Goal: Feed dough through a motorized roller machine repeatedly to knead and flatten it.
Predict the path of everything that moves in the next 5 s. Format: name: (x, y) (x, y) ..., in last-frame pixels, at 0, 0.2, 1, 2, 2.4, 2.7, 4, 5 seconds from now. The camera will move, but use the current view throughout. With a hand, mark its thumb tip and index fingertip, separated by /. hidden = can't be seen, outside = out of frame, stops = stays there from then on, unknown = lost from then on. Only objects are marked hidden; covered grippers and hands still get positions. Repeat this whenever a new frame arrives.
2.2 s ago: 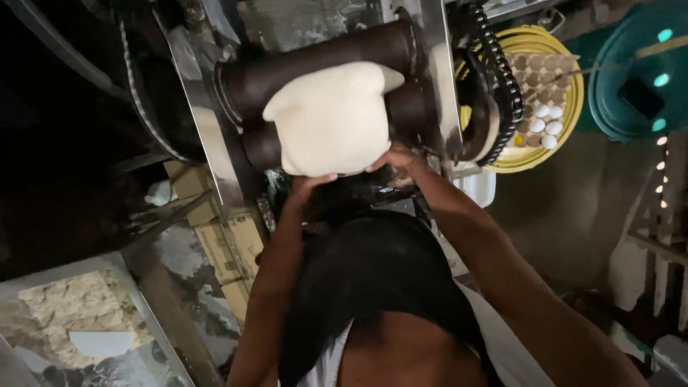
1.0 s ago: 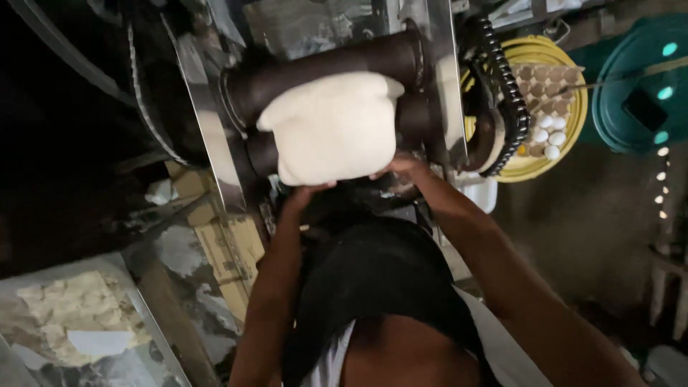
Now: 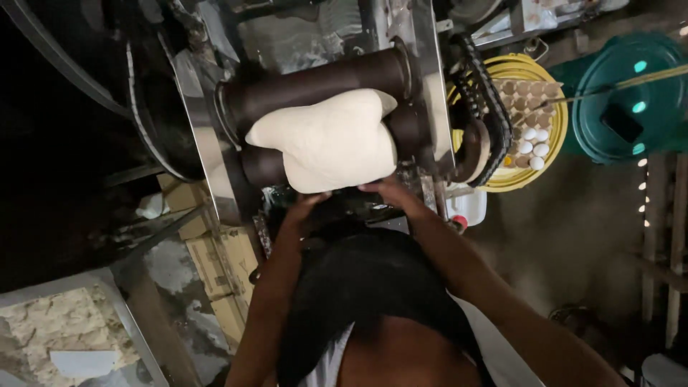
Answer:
large white dough mass: (331, 140) (335, 145) (335, 141) (334, 144) (338, 146) (335, 159) stops
left hand: (326, 196)/(302, 178) (332, 195)/(319, 170) (301, 199)/(301, 197) (303, 192)/(301, 172) (322, 208)/(302, 197) (339, 209)/(330, 184) (327, 202)/(322, 180) (333, 205)/(324, 182)
right hand: (363, 182)/(366, 160) (362, 174)/(360, 153) (388, 189)/(388, 175) (387, 172)/(377, 155) (377, 193)/(391, 171) (371, 192)/(364, 178) (367, 201)/(358, 178) (362, 200)/(358, 179)

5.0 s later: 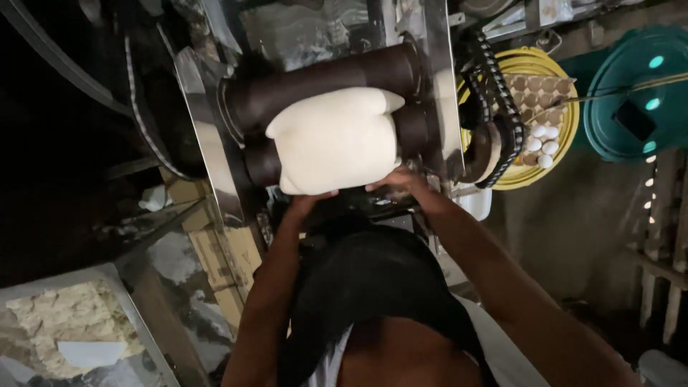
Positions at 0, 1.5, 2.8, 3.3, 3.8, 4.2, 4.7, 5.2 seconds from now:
large white dough mass: (335, 140) (336, 136) (338, 134) (340, 139) (339, 136) (344, 129) (342, 147) (339, 139)
left hand: (335, 189)/(326, 166) (325, 180)/(325, 160) (317, 179)/(312, 162) (333, 195)/(320, 178) (335, 190)/(332, 166) (295, 188)/(297, 175) (321, 185)/(329, 170) (321, 180)/(316, 162)
right hand: (365, 185)/(361, 163) (375, 172)/(365, 150) (381, 170)/(372, 148) (378, 186)/(391, 164) (370, 187)/(361, 166) (395, 175)/(389, 152) (366, 187)/(366, 159) (373, 184)/(368, 157)

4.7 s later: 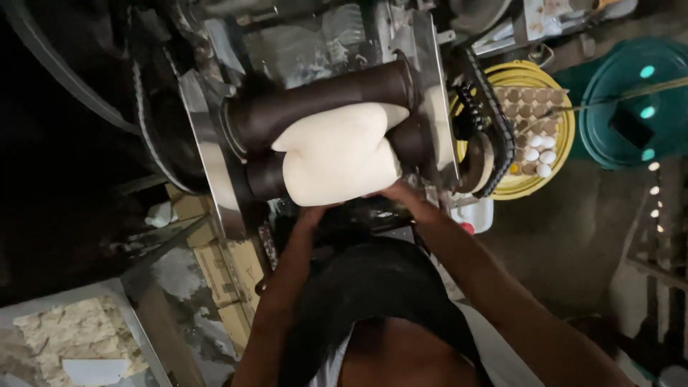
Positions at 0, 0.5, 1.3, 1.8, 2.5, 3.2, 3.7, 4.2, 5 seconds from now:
large white dough mass: (339, 154) (333, 144) (341, 151) (330, 143) (335, 148) (329, 145) (329, 146) (325, 147) (330, 155)
left hand: (318, 190)/(326, 176) (317, 185)/(312, 168) (340, 200)/(334, 180) (306, 190)/(303, 172) (330, 198)/(319, 176) (308, 205)/(302, 199) (325, 203)/(316, 179) (287, 209)/(285, 182) (327, 202)/(320, 179)
right hand: (363, 193)/(364, 165) (368, 187)/(363, 162) (370, 187)/(365, 169) (387, 175)/(377, 155) (363, 194)/(357, 174) (386, 194)/(390, 178) (365, 193)/(359, 169) (401, 185)/(389, 173) (366, 195)/(359, 172)

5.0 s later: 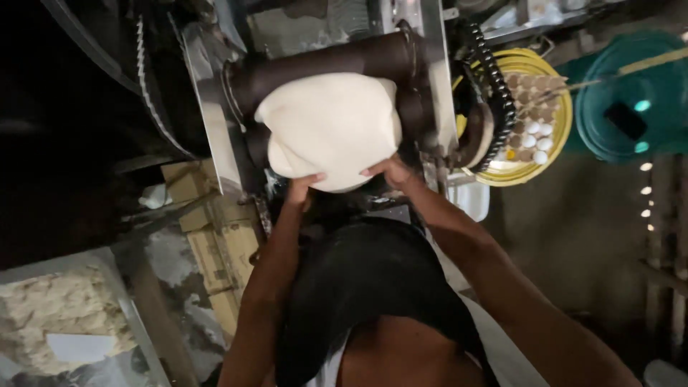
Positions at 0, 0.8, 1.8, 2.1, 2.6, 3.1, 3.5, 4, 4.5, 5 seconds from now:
large white dough mass: (331, 129) (338, 133) (337, 126) (339, 132) (333, 124) (331, 114) (342, 108) (343, 117) (332, 118) (331, 110)
left hand: (326, 176)/(321, 154) (337, 183)/(321, 161) (317, 184)/(306, 172) (334, 177)/(327, 154) (289, 169)/(298, 157) (291, 140)/(301, 129) (311, 142)/(319, 134) (300, 160)/(305, 143) (293, 151)/(297, 141) (301, 149)/(307, 137)
right hand: (365, 170)/(359, 148) (366, 172)/(368, 148) (378, 178)/(392, 157) (370, 170)/(367, 143) (391, 156)/(381, 139) (383, 135)/(379, 129) (380, 137)/(368, 130) (401, 150)/(394, 135) (383, 134)/(381, 131) (382, 132)/(367, 122)

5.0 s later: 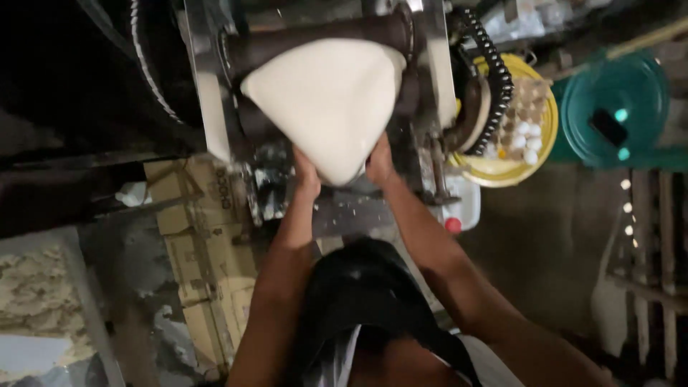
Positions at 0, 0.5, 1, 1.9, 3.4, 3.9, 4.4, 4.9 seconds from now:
large white dough mass: (328, 104) (335, 103) (335, 116) (324, 130) (334, 114) (332, 101) (331, 125) (328, 109)
left hand: (296, 140)/(302, 133) (291, 166)/(292, 163) (300, 150)/(307, 139) (291, 155)/(301, 151) (289, 148)/(301, 133) (285, 160)/(294, 149) (286, 161)/(291, 149) (280, 136)/(295, 121)
right hand: (379, 127)/(363, 118) (400, 150)/(393, 151) (377, 141)/(366, 139) (381, 145)/(375, 143) (385, 131)/(364, 124) (408, 152)/(394, 141) (385, 139)/(371, 133) (388, 133)/(371, 122)

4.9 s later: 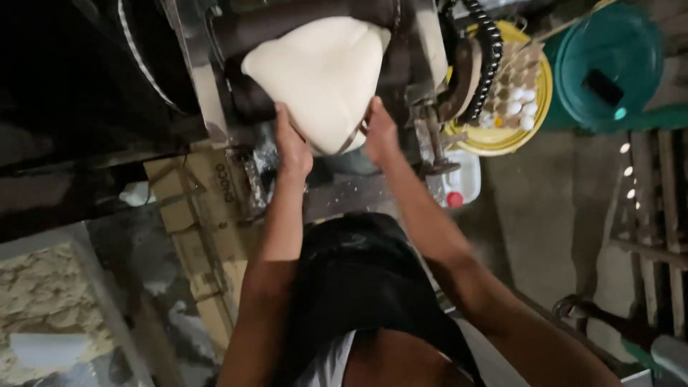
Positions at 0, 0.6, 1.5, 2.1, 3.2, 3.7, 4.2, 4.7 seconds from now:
large white dough mass: (321, 80) (321, 100) (319, 84) (318, 84) (302, 102) (317, 81) (315, 92) (319, 87)
left hand: (277, 108)/(290, 94) (277, 150)/(284, 139) (303, 159)/(295, 148) (316, 137)/(303, 117) (277, 139)/(280, 124) (277, 114)/(291, 100) (283, 147)/(287, 149) (277, 125)/(287, 111)
right hand: (381, 98)/(364, 90) (375, 120)/(370, 125) (371, 142)/(377, 130) (348, 134)/(343, 111) (356, 116)/(348, 110) (368, 99)/(348, 94) (374, 122)/(365, 122) (374, 104)/(353, 94)

